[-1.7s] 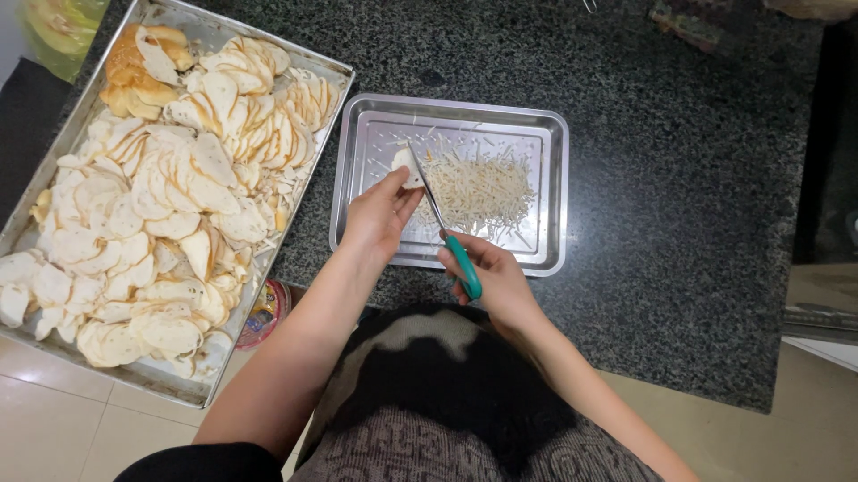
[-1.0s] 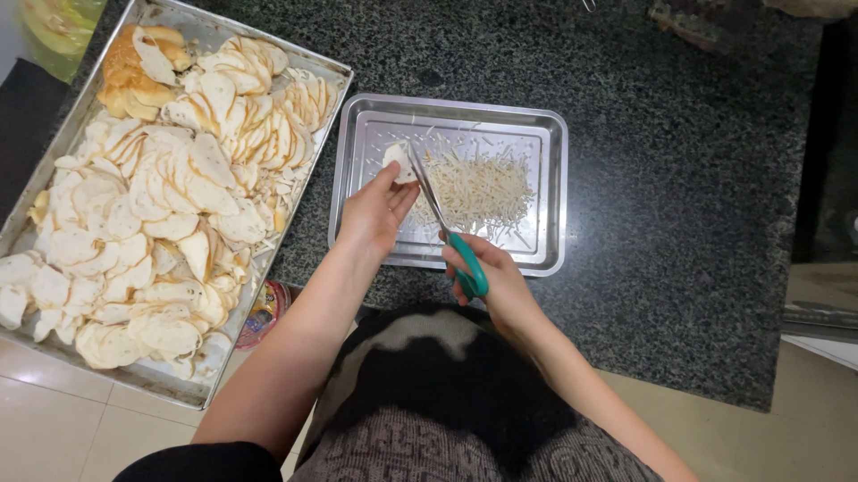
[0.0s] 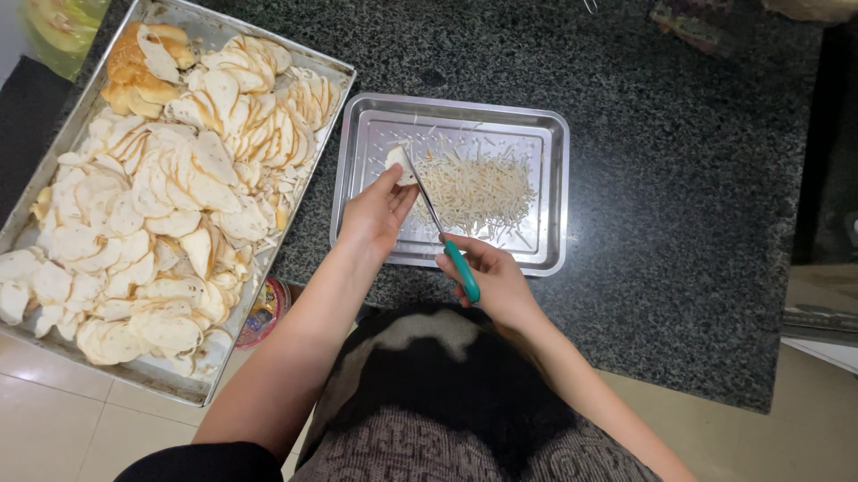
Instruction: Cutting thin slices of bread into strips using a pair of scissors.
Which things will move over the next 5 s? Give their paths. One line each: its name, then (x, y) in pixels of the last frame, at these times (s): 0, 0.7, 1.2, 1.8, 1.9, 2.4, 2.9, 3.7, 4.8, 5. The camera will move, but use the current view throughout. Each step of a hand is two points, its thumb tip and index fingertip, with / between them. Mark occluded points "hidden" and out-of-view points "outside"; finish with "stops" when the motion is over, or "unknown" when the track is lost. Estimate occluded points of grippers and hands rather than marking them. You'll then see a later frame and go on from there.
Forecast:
left hand: (398, 162)/(396, 173) (407, 167)/(405, 179) (396, 162)/(399, 173) (400, 163)/(400, 175) (399, 164)/(401, 176) (401, 164)/(401, 177) (408, 167)/(407, 181) (398, 164)/(401, 176) (401, 166)/(402, 181) (408, 166)/(410, 184)

